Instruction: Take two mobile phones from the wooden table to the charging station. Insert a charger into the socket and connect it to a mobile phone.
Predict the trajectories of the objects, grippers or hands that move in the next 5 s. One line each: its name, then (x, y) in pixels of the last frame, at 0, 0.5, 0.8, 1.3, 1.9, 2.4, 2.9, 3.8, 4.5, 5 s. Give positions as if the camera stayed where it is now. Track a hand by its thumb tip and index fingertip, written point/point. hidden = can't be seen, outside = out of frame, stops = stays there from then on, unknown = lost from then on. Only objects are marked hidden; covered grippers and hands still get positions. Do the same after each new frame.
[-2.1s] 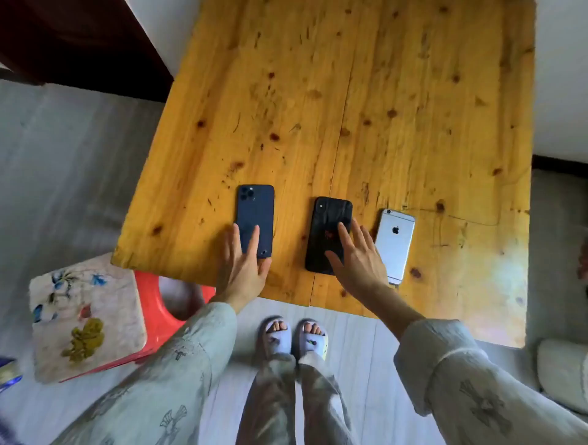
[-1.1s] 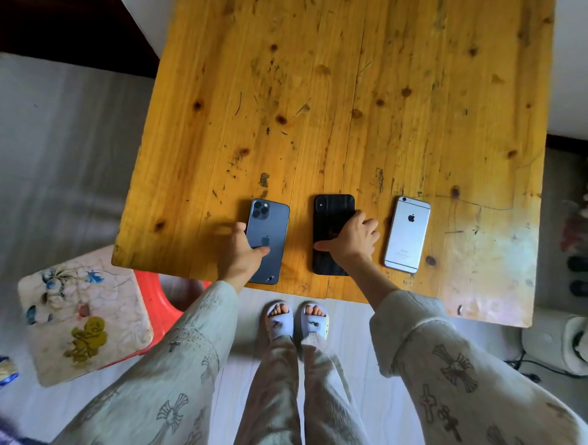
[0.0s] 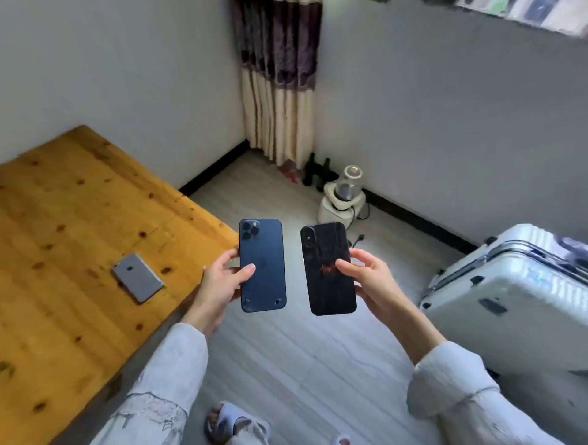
dark blue phone: (262, 264) outside outside outside hidden hidden hidden hidden hidden hidden
black phone with spider case: (328, 268) outside outside hidden hidden hidden hidden hidden hidden hidden
left hand: (254, 266)/(248, 249) outside outside outside unknown
right hand: (335, 266)/(331, 256) outside outside unknown

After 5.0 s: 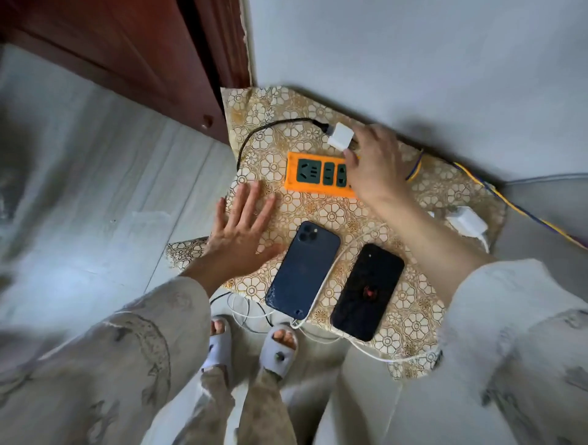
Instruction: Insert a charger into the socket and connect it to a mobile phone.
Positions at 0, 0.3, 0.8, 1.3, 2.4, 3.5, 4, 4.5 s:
small white charger plug: (341, 136) (335, 133) (333, 151) (323, 159) (314, 166) stops
black multi-head charging cable: (253, 134) (253, 134) (262, 114) (264, 149) (257, 167) (233, 185) (234, 230) (153, 216)
left hand: (285, 242)/(271, 191) (286, 248)/(268, 189) (285, 247)/(268, 189) (285, 250)/(269, 190) (286, 249)/(267, 190) (227, 186)/(230, 190) (185, 155)/(211, 151) (91, 262)/(101, 285)
right hand: (348, 145)/(356, 119) (332, 142)/(342, 120) (323, 159)/(331, 144) (323, 170)/(324, 141) (315, 179)/(314, 148) (287, 226)/(290, 206) (204, 249)/(191, 250) (201, 270)/(186, 243)

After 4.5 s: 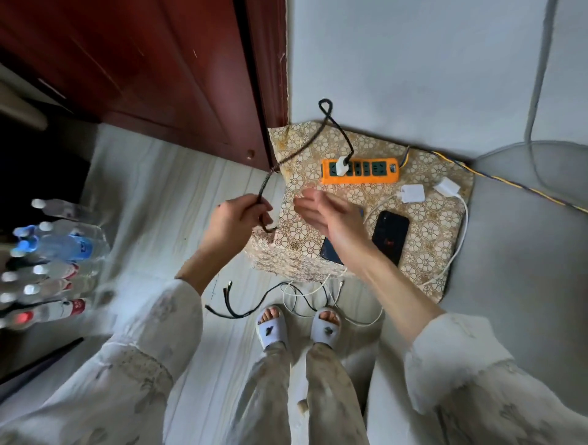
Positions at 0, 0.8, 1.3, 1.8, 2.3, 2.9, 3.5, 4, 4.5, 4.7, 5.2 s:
black multi-head charging cable: (260, 200) (304, 200) (254, 75) outside hidden hidden hidden hidden hidden hidden hidden
left hand: (261, 206)/(270, 212) (284, 245)/(292, 241) unknown
right hand: (312, 198)/(300, 193) (307, 177)/(292, 181) (248, 233)/(243, 233) unknown

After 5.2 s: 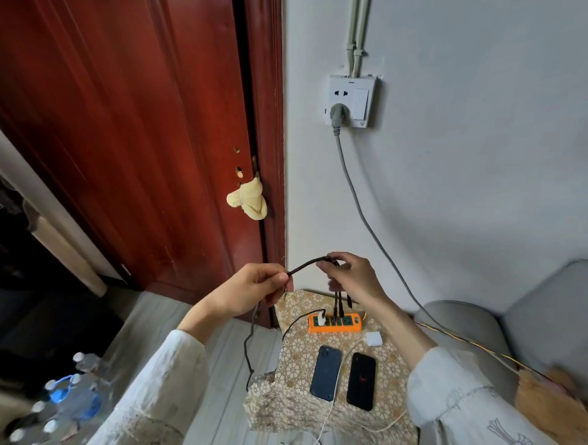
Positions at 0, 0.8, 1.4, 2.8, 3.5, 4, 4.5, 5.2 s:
dark blue phone: (325, 373) (325, 373) (325, 373) (325, 373) (323, 370) (321, 374) (301, 324) (288, 242)
black multi-head charging cable: (276, 280) (307, 329) (286, 330) (285, 354) (274, 442) (269, 435) (258, 397) (218, 340)
left hand: (288, 274)/(292, 291) (284, 245)/(295, 248) (312, 271)/(311, 273) (295, 304)/(302, 315) (272, 399)/(278, 401) (267, 398)/(272, 400) (263, 344)/(268, 342) (251, 252)/(264, 246)
right hand: (319, 262)/(323, 258) (302, 298)/(290, 296) (303, 247)/(305, 248) (297, 290)/(297, 293) (316, 361)/(334, 359) (312, 366)/(338, 349) (303, 309)/(308, 316) (295, 224)/(302, 236)

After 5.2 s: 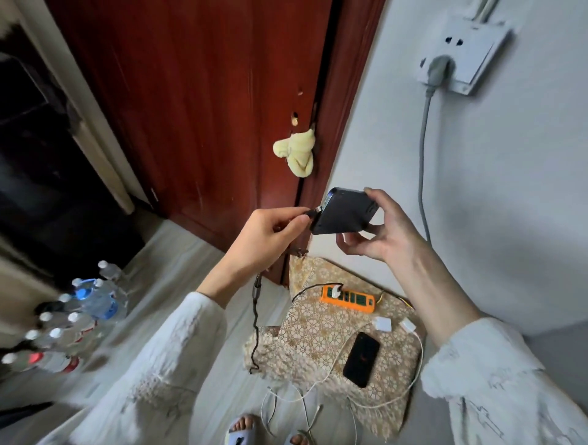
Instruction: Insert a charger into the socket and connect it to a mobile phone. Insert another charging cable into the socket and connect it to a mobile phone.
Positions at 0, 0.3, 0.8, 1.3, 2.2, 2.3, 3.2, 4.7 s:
dark blue phone: (345, 211) (352, 209) (356, 202) (353, 206) (309, 327) (307, 335) (301, 323) (299, 322)
black multi-head charging cable: (256, 298) (249, 302) (247, 305) (248, 313) (269, 380) (269, 392) (285, 390) (285, 390)
larger white charger plug: (383, 324) (383, 324) (383, 324) (383, 324) (383, 324) (383, 324) (383, 324) (351, 293)
white charging cable: (326, 378) (326, 378) (326, 378) (326, 378) (326, 378) (326, 378) (326, 378) (342, 344)
left hand: (305, 212)/(323, 209) (302, 214)/(312, 208) (299, 212)/(311, 207) (304, 217)/(312, 213) (285, 336)/(286, 323) (287, 339)/(289, 333) (289, 341)/(291, 318) (318, 348)/(318, 313)
right hand: (356, 192)/(357, 207) (361, 186)/(366, 200) (363, 179)/(372, 191) (357, 183)/(365, 195) (304, 308)/(328, 314) (300, 317)/(324, 322) (315, 312)/(325, 305) (351, 300)/(350, 284)

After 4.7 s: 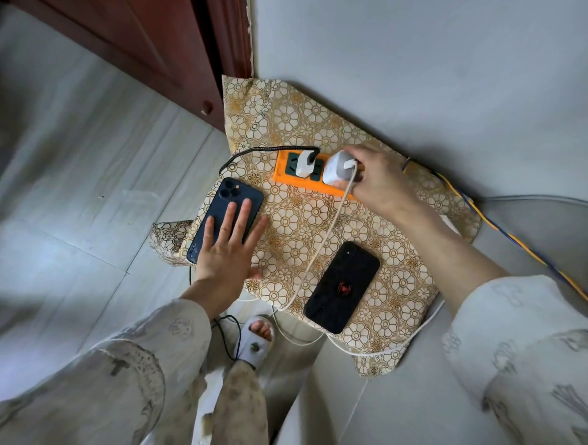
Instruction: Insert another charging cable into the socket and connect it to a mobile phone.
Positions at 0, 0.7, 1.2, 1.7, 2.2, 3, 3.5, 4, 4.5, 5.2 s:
white charging cable: (308, 266) (295, 284) (253, 318) (173, 349) (286, 428) hidden hidden hidden hidden (261, 292)
left hand: (264, 269)/(263, 210) (247, 264)/(260, 225) (255, 337)/(262, 308) (190, 339)/(201, 354) outside/(247, 333) unknown
right hand: (337, 183)/(341, 147) (325, 236)/(336, 207) (254, 307)/(248, 311) (230, 420)/(234, 365) outside unknown

